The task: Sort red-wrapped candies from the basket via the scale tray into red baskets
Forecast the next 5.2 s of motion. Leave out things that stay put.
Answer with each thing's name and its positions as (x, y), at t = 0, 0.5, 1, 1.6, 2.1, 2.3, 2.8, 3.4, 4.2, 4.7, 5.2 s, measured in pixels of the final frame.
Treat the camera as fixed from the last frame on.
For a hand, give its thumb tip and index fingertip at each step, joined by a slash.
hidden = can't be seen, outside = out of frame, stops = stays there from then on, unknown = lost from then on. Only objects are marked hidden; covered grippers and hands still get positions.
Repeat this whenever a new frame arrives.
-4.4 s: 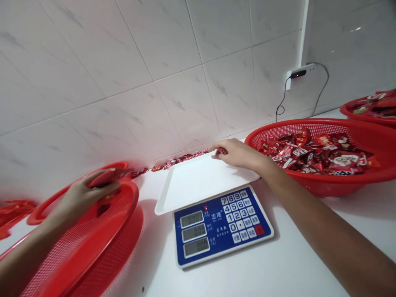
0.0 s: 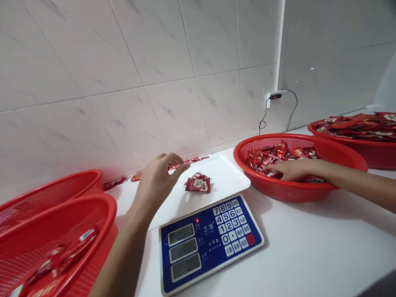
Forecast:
dark red candy with round white label: (198, 185) (205, 188) (196, 177) (187, 183) (177, 190) (171, 194) stops
crimson candy with white label: hidden hidden hidden (269, 126) (192, 155) (201, 161) (197, 160) (193, 159) (201, 180) (207, 180) (207, 180)
bright red and white candy: hidden hidden hidden (275, 144) (204, 176) (213, 173) (210, 170) (210, 173) (218, 185) (219, 158) (210, 165)
small orange-red candy: hidden hidden hidden (256, 132) (187, 165) (184, 164) (169, 156) (171, 165) (174, 176) (159, 165) (177, 171)
left hand: (188, 164)/(184, 168) (211, 190)/(209, 173) (202, 179)/(205, 181) (196, 164)/(193, 158) (188, 164)/(183, 170) (187, 165)/(182, 174) (172, 152)/(170, 156) (196, 163)/(188, 176) (193, 178)/(187, 179) (185, 162)/(179, 162) (205, 176)/(199, 155)
right hand: (280, 183)/(263, 171) (280, 180)/(263, 171) (274, 172)/(269, 169) (255, 134)/(251, 130) (186, 153)/(186, 166) (198, 157)/(197, 165) (196, 157)/(192, 158) (198, 164)/(187, 159) (199, 176)/(200, 170) (206, 140)/(205, 135) (199, 147)/(198, 140)

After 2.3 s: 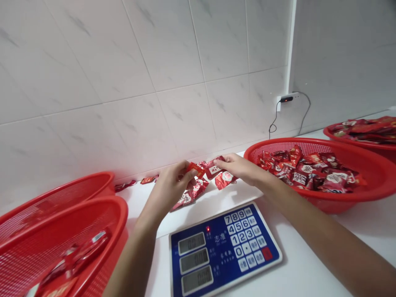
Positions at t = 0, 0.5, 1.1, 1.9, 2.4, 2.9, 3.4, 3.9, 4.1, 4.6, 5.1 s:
crimson candy with white label: (215, 167) (211, 166) (209, 166) (214, 187) (220, 188) stops
bright red and white candy: (225, 179) (222, 176) (223, 180) (230, 192) (232, 164) (223, 171) (209, 169) (208, 177) (207, 175) (206, 184) (206, 184)
small orange-red candy: (196, 169) (182, 161) (184, 170) (186, 181) (172, 170) (191, 177) (185, 174) (187, 179) (186, 178) (168, 167) (182, 170)
left hand: (198, 171)/(193, 180) (185, 157)/(182, 161) (209, 169)/(199, 181) (204, 184)/(197, 184) (197, 167)/(191, 167) (219, 183)/(212, 160) (205, 170)/(198, 179) (210, 178)/(200, 189) (210, 179)/(199, 187) (183, 158)/(180, 157) (186, 169)/(187, 165)
right hand: (209, 162)/(208, 170) (207, 162)/(203, 163) (210, 170)/(200, 164) (210, 182)/(210, 175) (218, 145)/(218, 140) (212, 152)/(210, 145) (205, 177)/(200, 174) (207, 182)/(203, 183) (207, 181)/(202, 182) (220, 161)/(218, 161) (217, 168)/(213, 169)

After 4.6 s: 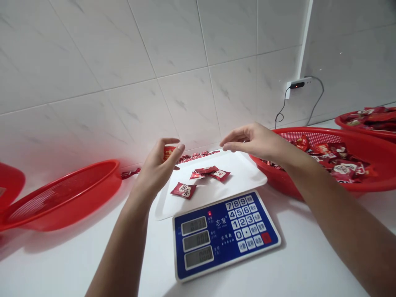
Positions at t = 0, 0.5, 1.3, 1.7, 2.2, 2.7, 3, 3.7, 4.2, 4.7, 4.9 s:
dark red candy with round white label: (183, 191) (183, 191) (183, 191) (183, 191) (183, 191) (192, 186) stops
small orange-red candy: (169, 153) (183, 156) (211, 157) (212, 159) (199, 168) (207, 176) stops
red candy with white lettering: hidden hidden hidden hidden hidden hidden hidden (241, 141) (198, 162) (197, 156) (203, 168)
dark maroon candy: hidden hidden hidden hidden hidden hidden hidden (235, 125) (207, 140) (215, 137) (216, 139)
red patterned candy with white edge: hidden hidden hidden hidden hidden hidden hidden (250, 118) (226, 137) (234, 133) (235, 134)
left hand: (184, 144)/(181, 144) (187, 155)/(188, 151) (210, 158)/(205, 159) (215, 164)/(203, 177) (203, 167)/(193, 180) (192, 182)/(187, 179) (186, 164)/(179, 168) (199, 151)/(193, 148) (206, 167)/(200, 166) (201, 160)/(202, 154) (202, 168)/(202, 160)
right hand: (222, 147)/(219, 148) (218, 155)/(215, 156) (210, 163)/(209, 168) (213, 163)/(212, 170) (217, 170)/(215, 167) unknown

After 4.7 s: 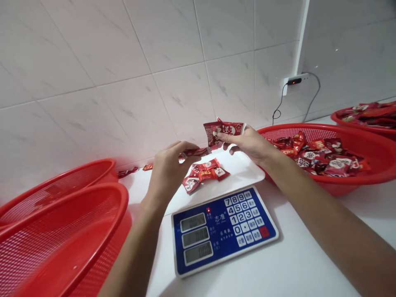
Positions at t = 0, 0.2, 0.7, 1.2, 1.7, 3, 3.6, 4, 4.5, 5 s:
small orange-red candy: (206, 173) (206, 173) (206, 173) (206, 173) (206, 173) (206, 173) (206, 173) (206, 173) (211, 175) (199, 181)
red candy with white lettering: (196, 153) (202, 166) (199, 180) (199, 180) (199, 180) (199, 180) hidden hidden hidden hidden
dark maroon candy: (213, 134) (214, 136) (200, 142) (187, 150) (199, 163) (210, 172) hidden hidden hidden hidden
red patterned candy with white edge: (232, 130) (233, 130) (224, 134) (221, 135) (223, 136) (236, 125) (227, 131) (228, 131) (222, 138) (210, 156)
left hand: (199, 157)/(200, 151) (201, 165)/(200, 157) (203, 149)/(196, 143) (193, 148)/(190, 153) (200, 153)/(196, 157) (207, 152)/(203, 142) (220, 171)/(221, 170) (201, 164)/(196, 168) (208, 174)/(210, 171) (181, 174)/(195, 173)
right hand: (213, 135)/(218, 138) (214, 136)/(219, 138) (202, 144)/(206, 147) (203, 143)/(209, 146) (206, 136)/(215, 148) (220, 118)/(224, 134) (214, 136)/(220, 138) (217, 136)/(221, 136) (212, 146)/(214, 141) (207, 166)/(203, 154)

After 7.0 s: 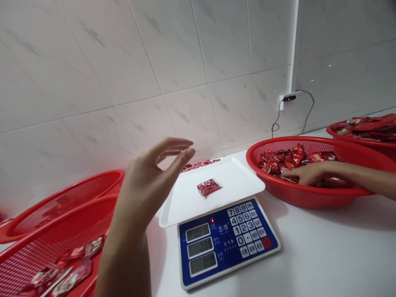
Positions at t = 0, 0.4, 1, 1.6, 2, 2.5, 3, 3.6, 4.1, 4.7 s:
red candy with round emblem: hidden hidden (203, 172) (198, 168) (199, 183) stops
orange-red candy with yellow lettering: hidden hidden (205, 160) (219, 158) (217, 159) (202, 170) (209, 175) stops
dark red candy with white characters: hidden hidden (224, 173) (237, 168) (238, 169) (233, 175) (233, 174) (221, 170) (203, 168) (221, 174)
small orange-red candy: hidden hidden hidden hidden hidden hidden hidden (214, 153) (230, 147) (225, 146)
red and white patterned candy: hidden hidden hidden hidden hidden hidden hidden (226, 150) (240, 146) (237, 142)
left hand: (195, 152)/(192, 148) (179, 151)/(180, 151) (204, 165)/(204, 169) (197, 167)/(197, 166) (195, 174)/(197, 174) (199, 167)/(200, 171) (198, 168)/(198, 168) (220, 176)/(221, 169) (196, 168)/(199, 172) (195, 162)/(195, 160)

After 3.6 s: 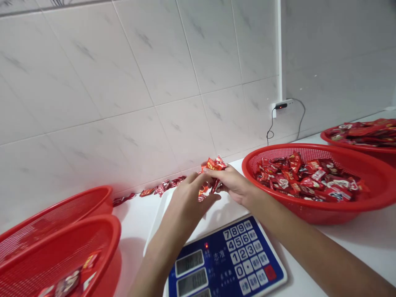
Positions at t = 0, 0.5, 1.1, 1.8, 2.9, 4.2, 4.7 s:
dark red candy with white characters: (213, 187) (193, 186) (214, 191) stops
small orange-red candy: (207, 167) (224, 159) (218, 158) (215, 161) (182, 180) (173, 183) (174, 182)
red and white patterned candy: (219, 163) (234, 157) (231, 154) (227, 157) (213, 177) (201, 194) (201, 194)
small orange candy with gold print: hidden hidden hidden hidden (199, 190) (210, 169) (208, 171)
left hand: (214, 192)/(215, 185) (187, 184)/(191, 189) (186, 177)/(187, 175) (186, 178)/(188, 175) (185, 173)/(186, 177) (193, 175)/(190, 175) (192, 172)/(190, 173)
right hand: (201, 169)/(201, 166) (215, 164)/(217, 161) (213, 163)/(211, 157) (209, 168)/(208, 163) (201, 192)/(201, 189) (210, 170)/(211, 169) (209, 171)/(210, 169)

